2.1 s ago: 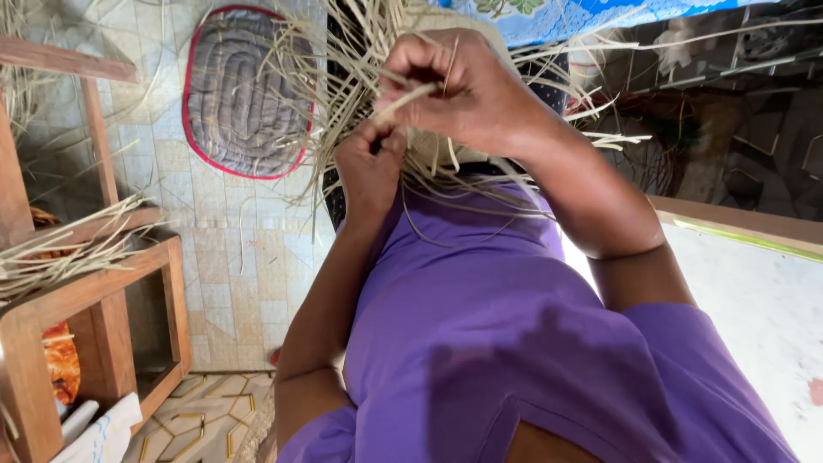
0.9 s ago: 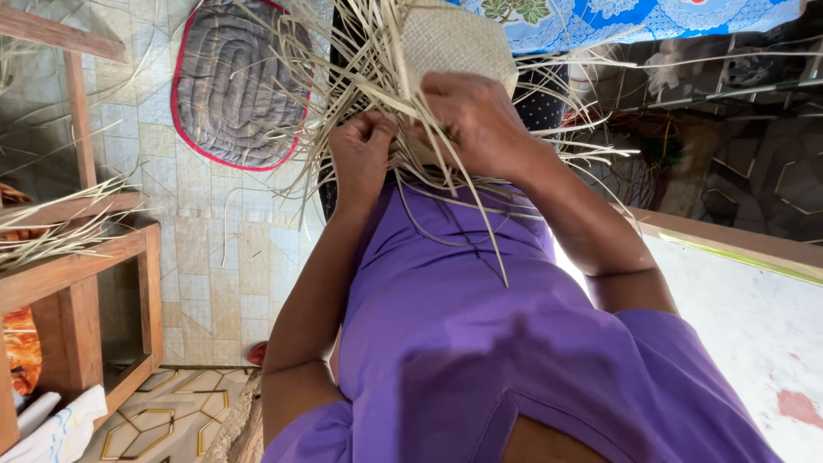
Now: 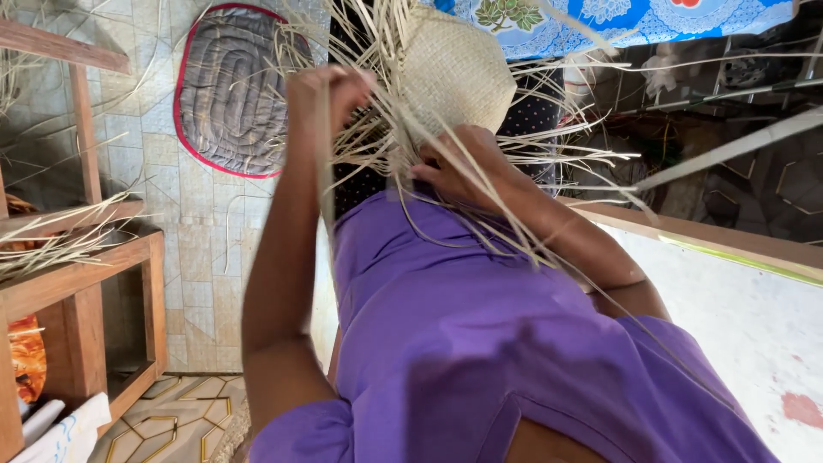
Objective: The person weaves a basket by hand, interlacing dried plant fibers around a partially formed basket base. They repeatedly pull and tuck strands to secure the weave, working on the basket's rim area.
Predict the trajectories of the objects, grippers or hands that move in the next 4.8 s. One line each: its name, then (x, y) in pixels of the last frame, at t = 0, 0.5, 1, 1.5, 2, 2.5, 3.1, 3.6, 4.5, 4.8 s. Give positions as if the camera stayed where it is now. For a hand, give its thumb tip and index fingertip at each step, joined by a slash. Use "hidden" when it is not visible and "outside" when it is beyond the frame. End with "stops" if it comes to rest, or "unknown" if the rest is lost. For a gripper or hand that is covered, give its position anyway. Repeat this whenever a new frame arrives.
partially woven straw basket: (444, 82) (444, 80) (442, 81) (434, 77) (434, 79) (429, 82) (448, 94) (441, 89) (485, 109) (501, 109)
left hand: (366, 84)/(362, 93) (295, 98)/(325, 116) (404, 113)/(393, 162) (394, 112)/(379, 109) (398, 114)/(384, 105) (396, 109)/(390, 115) (405, 114)/(404, 151) (397, 124)/(379, 150) (436, 134)/(438, 143) (444, 142)/(444, 149)
right hand: (411, 170)/(430, 169) (405, 168)/(441, 165) (396, 165)/(437, 163) (394, 105)/(390, 101) (408, 87)/(392, 98) (387, 103)/(424, 91) (267, 312)/(267, 327) (373, 341)/(315, 306) (520, 160)/(540, 66) (531, 170)/(559, 73)

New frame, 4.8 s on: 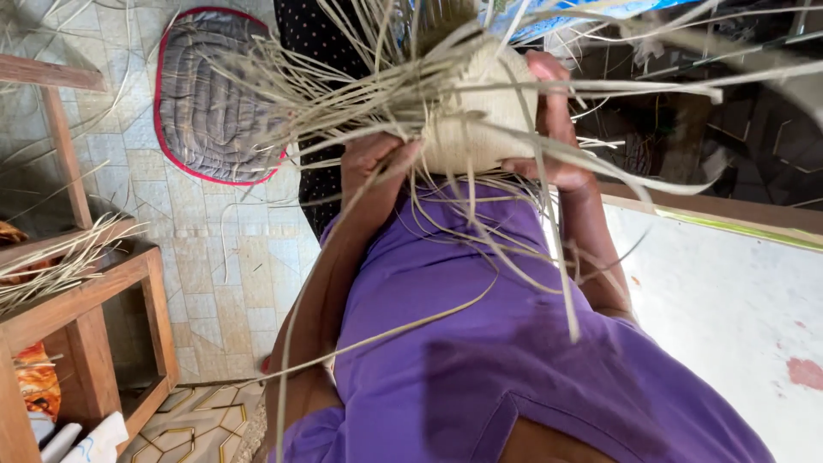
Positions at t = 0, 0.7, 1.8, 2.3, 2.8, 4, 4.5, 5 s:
partially woven straw basket: (473, 105) (476, 101) (520, 67) (454, 73) (462, 67) (434, 75) (435, 74) (439, 66)
left hand: (419, 144)/(419, 152) (258, 115)/(272, 108) unknown
right hand: (510, 166)/(529, 63) (559, 148)/(539, 38) (564, 82)/outside (500, 68)/(493, 2) (507, 90)/(507, 4) (468, 110)/(477, 10) unknown

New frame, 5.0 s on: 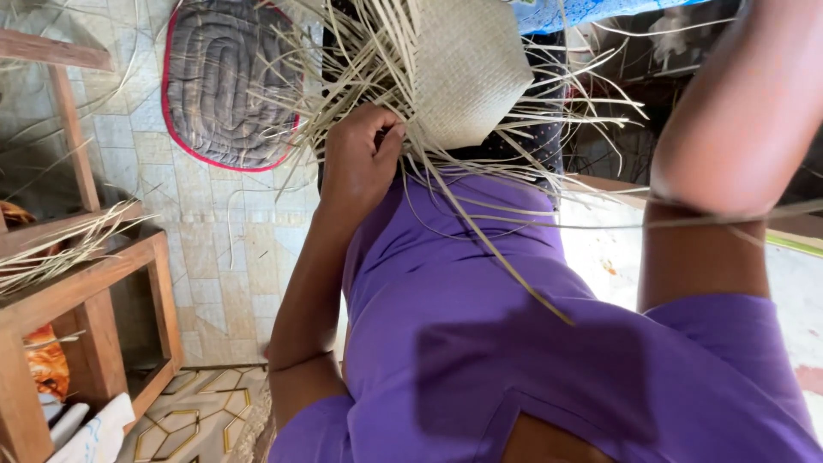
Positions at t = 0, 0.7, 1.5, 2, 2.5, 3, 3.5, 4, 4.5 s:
partially woven straw basket: (457, 72) (457, 67) (444, 57) (440, 55) (446, 55) (445, 54) (447, 54) (445, 62) (448, 53)
left hand: (396, 120)/(403, 134) (399, 127)/(406, 132) (391, 124)/(372, 149) (388, 116)/(377, 144) (386, 119)/(390, 132) (383, 119)/(383, 153) (397, 127)/(397, 138) (398, 119)/(400, 121) (396, 117)/(400, 119)

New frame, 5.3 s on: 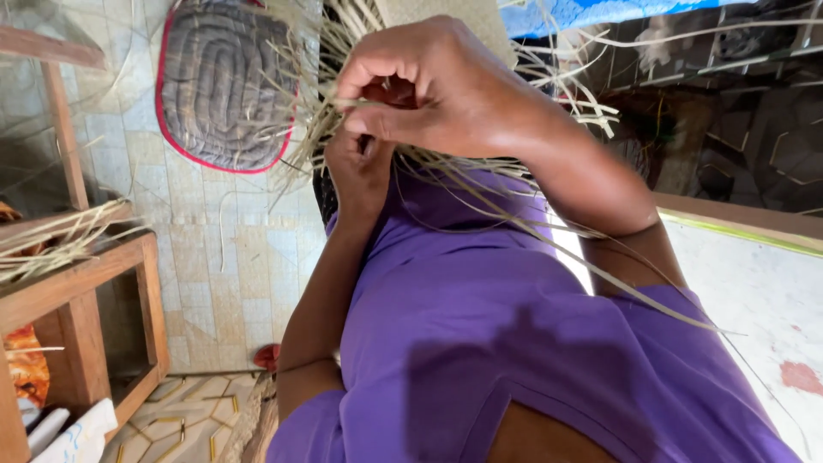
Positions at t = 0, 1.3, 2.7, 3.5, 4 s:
left hand: (392, 120)/(387, 127) (394, 114)/(397, 132) (396, 111)/(392, 127) (395, 107)/(399, 118) (399, 104)/(387, 102)
right hand: (347, 107)/(357, 119) (418, 142)/(428, 144) (395, 104)/(393, 94) (540, 206)/(538, 216) (401, 152)/(429, 161)

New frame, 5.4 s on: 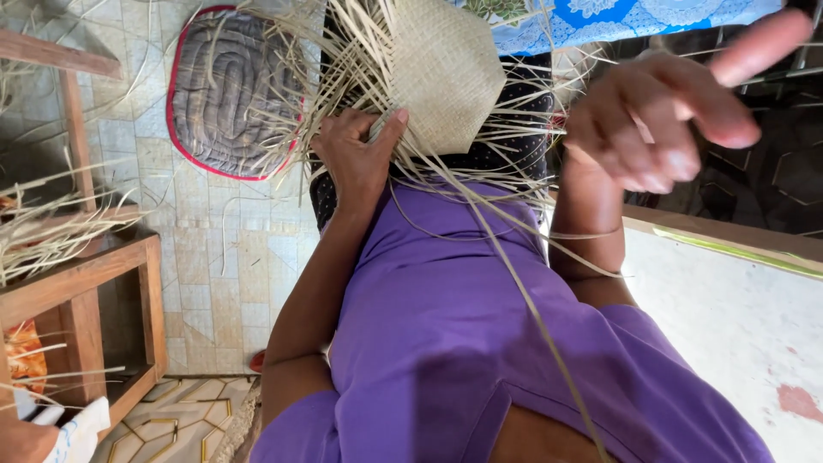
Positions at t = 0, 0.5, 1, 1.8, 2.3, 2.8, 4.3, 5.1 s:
partially woven straw basket: (437, 77) (430, 77) (431, 80) (444, 85) (425, 65) (434, 67) (432, 70) (433, 75)
left hand: (404, 114)/(387, 140) (391, 111)/(377, 105) (388, 113)/(390, 127) (400, 112)/(398, 150) (322, 139)/(346, 130) (366, 111)/(363, 115) (381, 139)/(385, 144) (381, 140)/(388, 142)
right hand: (787, 42)/(697, 134) (405, 100)/(389, 100) (378, 117)/(392, 115) (314, 290)/(312, 309) (398, 131)/(438, 150) (401, 147)/(428, 164) (367, 120)/(373, 123) (398, 187)/(414, 195)

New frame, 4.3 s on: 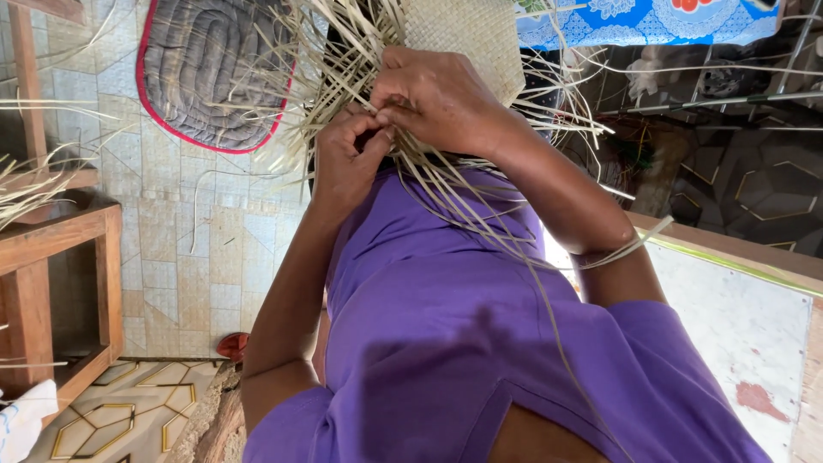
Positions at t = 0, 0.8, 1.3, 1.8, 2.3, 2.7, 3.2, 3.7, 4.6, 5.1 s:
left hand: (390, 129)/(394, 135) (392, 131)/(399, 133) (402, 131)/(404, 130) (394, 127)/(392, 141) (391, 118)/(392, 117) (393, 118)/(396, 125) (399, 106)/(398, 127) (406, 119)/(405, 127) (401, 111)/(398, 124) (389, 105)/(386, 130)
right hand: (378, 108)/(386, 111) (417, 185)/(433, 195) (421, 150)/(439, 152) (385, 96)/(383, 112) (396, 93)/(399, 90) (377, 91)/(395, 89) (434, 175)/(441, 182) (419, 113)/(426, 135) (400, 103)/(402, 93) (425, 151)/(428, 143)

